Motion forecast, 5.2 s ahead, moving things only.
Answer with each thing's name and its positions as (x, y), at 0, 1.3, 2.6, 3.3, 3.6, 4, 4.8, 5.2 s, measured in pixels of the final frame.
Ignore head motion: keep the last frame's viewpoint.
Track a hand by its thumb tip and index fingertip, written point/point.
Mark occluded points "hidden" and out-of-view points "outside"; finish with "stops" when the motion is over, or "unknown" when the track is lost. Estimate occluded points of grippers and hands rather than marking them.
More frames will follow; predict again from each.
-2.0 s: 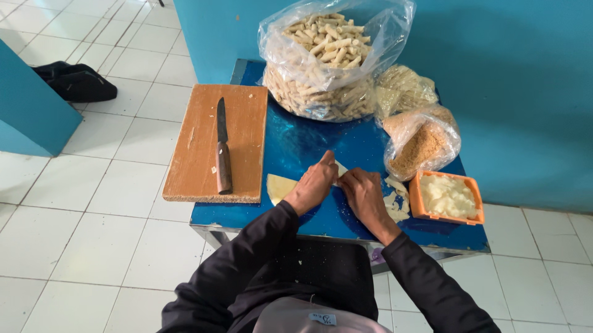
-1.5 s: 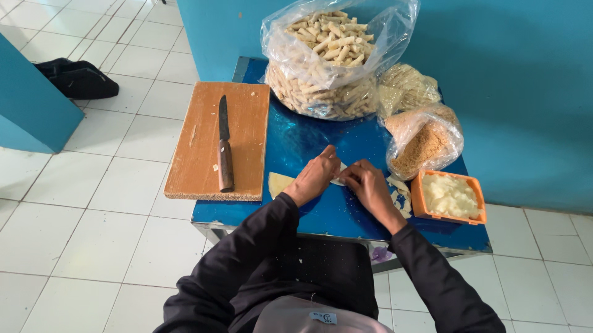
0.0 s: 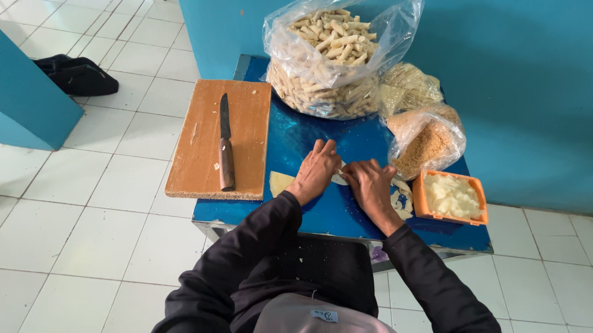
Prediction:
small rolled pastry: (339, 171) (374, 96) hidden hidden hidden hidden hidden hidden
pastry wrapper with filling: (339, 179) (339, 179) (337, 193) stops
left hand: (334, 169)/(335, 166) (326, 178)/(329, 164) (323, 199)/(320, 173) (320, 193)/(321, 171) (325, 197)/(324, 170) (333, 197)/(334, 172) (335, 208)/(336, 190) (335, 210)/(336, 193)
right hand: (341, 174)/(347, 170) (377, 100)/(374, 92) (350, 184)/(348, 184) (379, 211)/(352, 197) (356, 199)/(361, 199) (355, 198)/(360, 198) (352, 193)/(352, 189) (347, 205)/(345, 198)

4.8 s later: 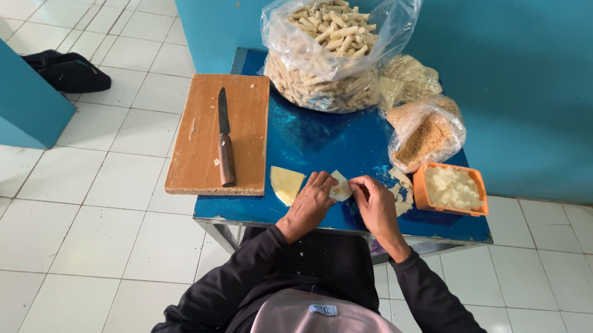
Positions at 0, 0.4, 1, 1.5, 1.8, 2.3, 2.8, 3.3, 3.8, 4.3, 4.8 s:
pastry wrapper with filling: (340, 188) (338, 187) (337, 184) (336, 183) (336, 183) (338, 178) (339, 167) (342, 166) (349, 129) hidden hidden
stack of yellow pastry wrappers: (286, 184) (286, 184) (286, 184) (286, 184) (286, 184) (286, 184) (286, 184) (292, 188) (297, 182) (307, 204) (343, 222)
left hand: (335, 202)/(336, 184) (335, 204)/(335, 187) (325, 183)/(331, 182) (332, 183)/(330, 183) (333, 176)/(330, 178) (326, 174)/(329, 175) (283, 176)/(286, 173) (287, 182)/(288, 165) (301, 177)/(299, 163) (304, 190)/(304, 173) (319, 171)/(317, 153)
right hand: (351, 186)/(352, 183) (347, 198)/(345, 192) (343, 186)/(340, 183) (337, 191)/(341, 187) (338, 187)/(342, 182) (348, 185)/(343, 178) (352, 176)/(338, 161) (344, 170)/(344, 149) (363, 136)/(353, 126) (316, 208)/(318, 188) (352, 219)/(346, 205)

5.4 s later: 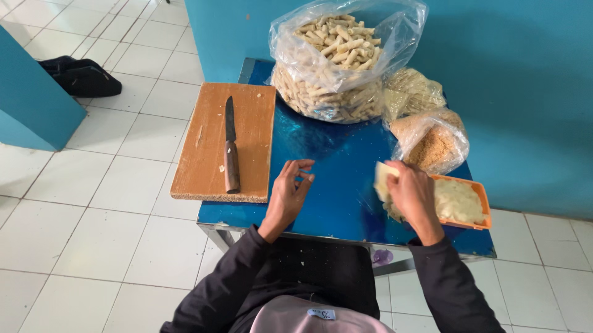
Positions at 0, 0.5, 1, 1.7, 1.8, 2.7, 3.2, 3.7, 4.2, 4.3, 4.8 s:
stack of yellow pastry wrappers: (385, 180) (367, 171) (333, 179) (318, 191) (315, 191) (322, 198) (322, 200) (320, 201) (307, 194) (305, 194) (315, 193)
thin triangular pastry wrapper: hidden hidden hidden (358, 168) (363, 155) (344, 168) stops
thin triangular pastry wrapper: hidden hidden hidden hidden hidden hidden hidden (335, 198) (342, 171) (343, 172) (347, 175)
left hand: (312, 176)/(312, 163) (325, 174)/(322, 161) (317, 177)/(331, 166) (309, 185)/(313, 181) (301, 183)/(308, 182) (326, 192)/(317, 188) (323, 193)/(317, 192) (322, 193)/(318, 192) (303, 185)/(303, 185) (303, 186)/(302, 187) (314, 186)/(311, 187)
right hand: (390, 176)/(387, 164) (369, 170)/(365, 157) (333, 188)/(338, 180) (372, 159)/(368, 159) (364, 161)/(362, 159) (335, 193)/(332, 193) (339, 193)/(334, 194) (345, 193)/(341, 195) (351, 172)/(350, 170) (348, 183)/(347, 179) (327, 196)/(331, 188)

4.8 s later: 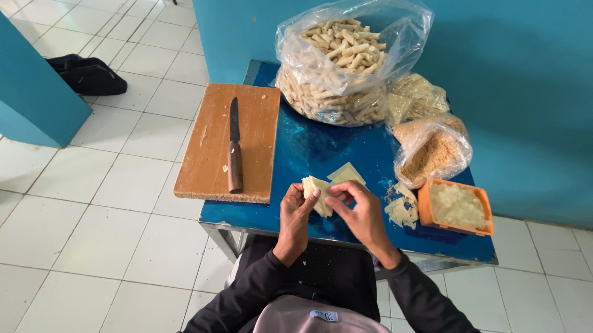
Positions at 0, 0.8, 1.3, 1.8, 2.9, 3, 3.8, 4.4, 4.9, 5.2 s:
thin triangular pastry wrapper: hidden (334, 191) (370, 167) (347, 184) hidden hidden hidden hidden (349, 181) (349, 181)
thin triangular pastry wrapper: hidden hidden hidden hidden (352, 178) (344, 189) hidden hidden (349, 187) (349, 187)
left hand: (316, 189)/(313, 189) (328, 197)/(318, 193) (305, 187)/(304, 187) (305, 187)/(303, 188) (298, 187)/(301, 190) (295, 186)/(300, 189) (316, 197)/(316, 199) (297, 189)/(296, 193) (302, 192)/(302, 195) (314, 198)/(315, 201)
right hand: (328, 198)/(333, 191) (334, 197)/(332, 194) (371, 173)/(370, 170) (347, 197)/(343, 187) (361, 181)/(360, 178) (351, 190)/(350, 187) (325, 201)/(330, 193) (362, 187)/(360, 183) (346, 208)/(344, 201) (323, 208)/(332, 195)

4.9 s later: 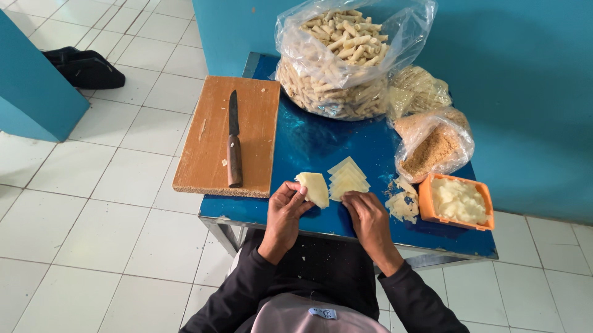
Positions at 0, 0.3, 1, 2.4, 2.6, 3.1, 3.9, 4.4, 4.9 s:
stack of yellow pastry wrappers: (314, 188) (323, 191) (321, 197) (307, 189) (305, 190) (314, 194) (324, 202) (324, 198) (305, 190)
thin triangular pastry wrapper: hidden hidden hidden (371, 177) (342, 199) stops
thin triangular pastry wrapper: hidden hidden hidden hidden hidden hidden hidden (335, 200) (372, 189)
left hand: (302, 186)/(302, 190) (313, 192)/(315, 196) (324, 198)/(317, 192) (302, 186)/(295, 186) (301, 188)/(294, 188) (311, 192)/(306, 192) (323, 198)/(319, 200) (321, 196)/(321, 197) (294, 185)/(293, 188)
right hand: (346, 202)/(344, 196) (323, 203)/(332, 190) (333, 199)/(329, 197) (370, 186)/(370, 183) (349, 207)/(347, 200) (343, 215)/(343, 204) (332, 199)/(329, 196) (343, 199)/(341, 202) (373, 196)/(374, 190)

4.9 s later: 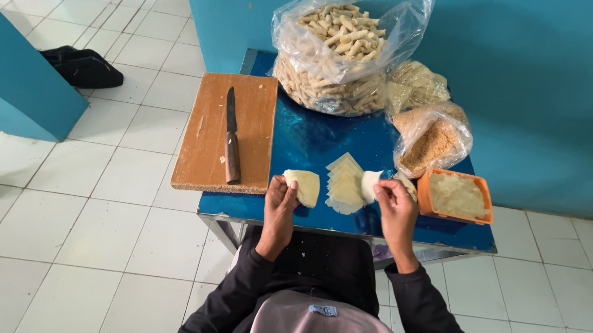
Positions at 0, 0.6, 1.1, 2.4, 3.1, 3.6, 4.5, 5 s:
stack of yellow pastry wrappers: (304, 187) (314, 190) (326, 202) (297, 185) stops
thin triangular pastry wrapper: (371, 185) (342, 204) hidden (344, 205) (344, 205) (344, 205) hidden hidden
thin triangular pastry wrapper: hidden hidden (334, 205) (339, 213) (345, 216) stops
left hand: (293, 182)/(292, 185) (310, 187)/(304, 188) (320, 196)/(318, 198) (304, 204)/(315, 187) (306, 209)/(314, 200) (310, 214)/(317, 206) (340, 236)/(338, 209) (341, 236)/(335, 217)
right hand: (372, 192)/(373, 186) (341, 217)/(340, 208) (337, 200)/(335, 198) (345, 229)/(340, 219) (435, 227)/(447, 208) (432, 222)/(437, 213) (370, 216)/(349, 197) (366, 220)/(341, 199)

